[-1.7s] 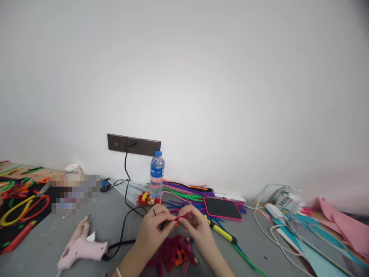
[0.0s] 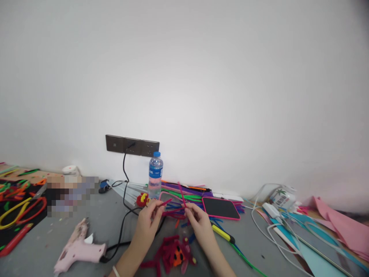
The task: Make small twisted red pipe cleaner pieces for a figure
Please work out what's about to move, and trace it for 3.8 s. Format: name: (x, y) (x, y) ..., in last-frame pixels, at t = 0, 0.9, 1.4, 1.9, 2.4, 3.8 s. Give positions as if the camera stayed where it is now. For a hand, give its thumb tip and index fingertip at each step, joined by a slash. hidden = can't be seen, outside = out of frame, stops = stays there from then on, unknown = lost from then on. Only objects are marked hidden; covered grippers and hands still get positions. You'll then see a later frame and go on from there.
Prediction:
short red pipe cleaner piece: (166, 203) (173, 211) (172, 211) (173, 213) stops
long red pipe cleaner: (183, 200) (190, 197) (193, 205) (195, 206) (194, 208) (195, 214)
left hand: (162, 207)/(166, 208) (167, 215)/(171, 217) (167, 214)/(170, 217) (168, 216)/(171, 217) (170, 217)/(174, 219) (173, 216)/(172, 214)
right hand: (185, 207)/(183, 208) (194, 203)/(188, 204) (198, 208)/(192, 191) (199, 204)/(191, 209) (184, 209)/(187, 212) (186, 208)/(184, 213)

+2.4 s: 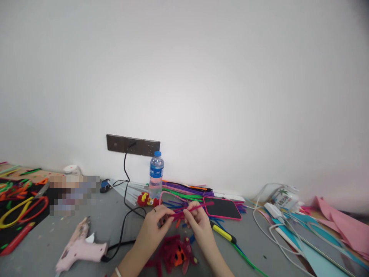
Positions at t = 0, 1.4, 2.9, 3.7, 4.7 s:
short red pipe cleaner piece: (174, 215) (174, 213) (175, 215) (174, 216) (176, 226)
long red pipe cleaner: (195, 208) (196, 213) (196, 217) (196, 218) (190, 222)
right hand: (185, 209)/(188, 211) (187, 207)/(185, 213) (181, 213)/(184, 219) (181, 212)/(183, 219) (181, 230)/(184, 231)

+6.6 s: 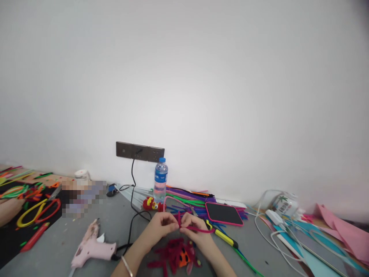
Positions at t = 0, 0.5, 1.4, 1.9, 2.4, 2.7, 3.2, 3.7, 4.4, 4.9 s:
short red pipe cleaner piece: (179, 220) (177, 221) (181, 231) (181, 220) (181, 219) (181, 220) (181, 218) (176, 215) (172, 215) (173, 218)
long red pipe cleaner: (195, 229) (193, 225) (189, 219) (193, 216) (194, 216) (194, 216) (194, 217) (193, 221) (191, 224) (188, 218)
left hand: (181, 225)/(178, 229) (181, 226)/(175, 232) (185, 241)/(174, 241) (181, 222)/(180, 220) (179, 222)/(181, 220) (179, 222)/(182, 221) (178, 219)/(179, 219) (180, 217)/(177, 220) (178, 215)/(173, 219) (181, 221)/(176, 211)
right hand: (180, 228)/(185, 231) (181, 227)/(183, 230) (183, 223)/(179, 221) (187, 214)/(187, 218) (187, 214)/(188, 220) (187, 214)/(188, 221) (186, 215)/(187, 220) (183, 216)/(185, 224) (179, 220)/(182, 220) (181, 222)/(182, 224)

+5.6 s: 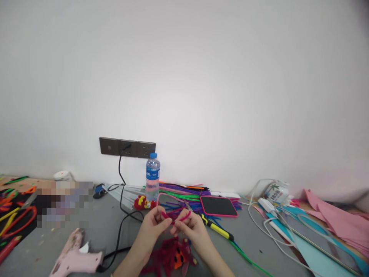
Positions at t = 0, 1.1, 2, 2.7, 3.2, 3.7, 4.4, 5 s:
short red pipe cleaner piece: (166, 216) (168, 216) (175, 227) (171, 217) (171, 216) (171, 216) (169, 213) (168, 211)
long red pipe cleaner: (184, 217) (182, 216) (180, 219) (182, 213) (181, 212) (179, 213) (177, 213) (176, 213)
left hand: (173, 219)/(164, 219) (174, 220)/(164, 220) (176, 238)/(172, 235) (174, 225)/(177, 226) (173, 223)/(175, 229) (171, 224)/(172, 228) (171, 216)/(169, 214) (171, 217)/(169, 218)
right hand: (175, 220)/(179, 225) (175, 221)/(174, 225) (173, 226)/(176, 226) (177, 215)/(180, 218) (177, 215)/(179, 218) (179, 213)/(180, 213) (176, 219)/(177, 224) (174, 222)/(170, 226)

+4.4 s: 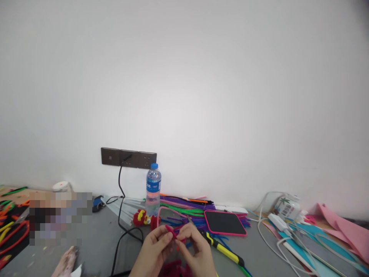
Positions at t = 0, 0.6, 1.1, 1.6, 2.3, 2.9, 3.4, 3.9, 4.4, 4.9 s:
short red pipe cleaner piece: (170, 230) (169, 228) (174, 237) (172, 238) (171, 245) (176, 272) (182, 271) (177, 246) (174, 240) (170, 233)
long red pipe cleaner: (179, 231) (177, 231) hidden hidden hidden hidden hidden (183, 240) (182, 238) (178, 231)
left hand: (173, 234)/(171, 231) (173, 235)/(170, 236) (174, 247)/(170, 248) (174, 247)/(174, 250) (178, 254)/(173, 254) outside outside (178, 245)/(177, 251) (175, 241)/(176, 247) (168, 236)/(163, 243)
right hand: (178, 238)/(179, 243) (175, 241)/(172, 246) (174, 252)/(178, 255) (174, 256)/(179, 258) (181, 254)/(180, 255) outside outside/(179, 276) (177, 245)/(180, 248) (178, 236)/(178, 241) (182, 234)/(176, 233)

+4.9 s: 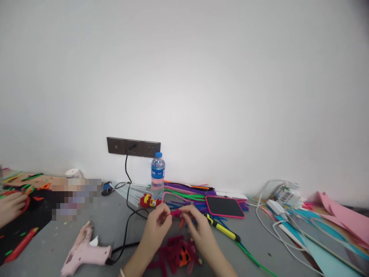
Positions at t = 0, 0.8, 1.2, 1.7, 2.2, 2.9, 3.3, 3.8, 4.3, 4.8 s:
short red pipe cleaner piece: (174, 213) (170, 212) (171, 212) (168, 213) (166, 213) (170, 214) (170, 212) (171, 210) (169, 214) (174, 219)
long red pipe cleaner: (182, 212) (183, 210) (188, 208) (211, 230) (209, 216) (190, 207) (183, 210) (184, 208) (182, 211) (184, 207)
left hand: (172, 216)/(168, 222) (170, 205)/(164, 212) (169, 206)/(168, 206) (164, 201)/(167, 207) (163, 201)/(164, 203) (164, 200)/(165, 204) (169, 207)/(170, 204) (173, 209)/(167, 213) (169, 214)/(168, 213) (177, 210)/(185, 229)
right hand: (185, 214)/(179, 214) (187, 209)/(187, 213) (204, 199)/(196, 201) (212, 196)/(214, 213) (219, 197)/(214, 213) (201, 201)/(196, 198) (185, 212)/(182, 211) (173, 259)/(169, 240) (184, 212)/(179, 211) (174, 229)/(172, 228)

